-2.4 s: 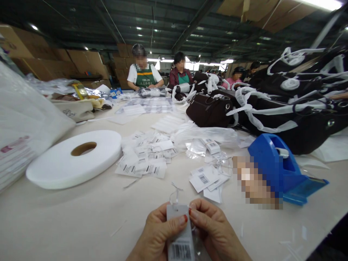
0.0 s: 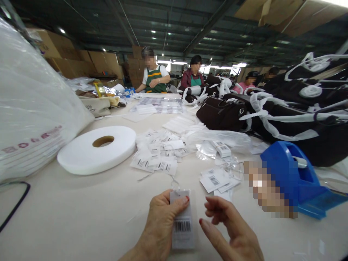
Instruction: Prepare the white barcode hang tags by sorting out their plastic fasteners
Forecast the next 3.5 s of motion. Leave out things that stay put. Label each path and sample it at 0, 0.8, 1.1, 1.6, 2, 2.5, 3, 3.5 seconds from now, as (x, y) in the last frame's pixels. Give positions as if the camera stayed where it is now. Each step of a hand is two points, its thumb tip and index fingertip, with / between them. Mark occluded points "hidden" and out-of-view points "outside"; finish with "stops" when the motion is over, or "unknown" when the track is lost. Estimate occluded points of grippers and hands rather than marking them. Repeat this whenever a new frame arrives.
white barcode hang tag in clear plastic sleeve: (182, 220) (189, 234) (192, 235) (198, 235) (197, 244) (197, 241) (202, 246) (201, 239)
left hand: (192, 198)/(187, 202) (204, 220)/(201, 227) (207, 222)/(204, 228) (211, 236)/(212, 228) (204, 242)/(213, 241) (207, 241)/(210, 236) outside (211, 254)/(212, 258)
right hand: (203, 220)/(207, 205) (201, 218)/(206, 222) (205, 223)/(209, 228) (211, 221)/(215, 226) (213, 232)/(214, 235) (212, 228)/(215, 233) (213, 248)/(219, 254) (213, 235)/(213, 245)

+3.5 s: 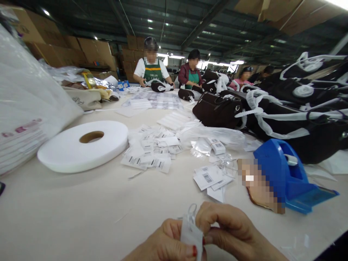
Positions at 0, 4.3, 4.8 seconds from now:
small piece of clear adhesive tape: hidden (343, 184) (322, 212)
right hand: (204, 237)/(204, 247) (343, 180)/(342, 193) (318, 208)/(324, 221)

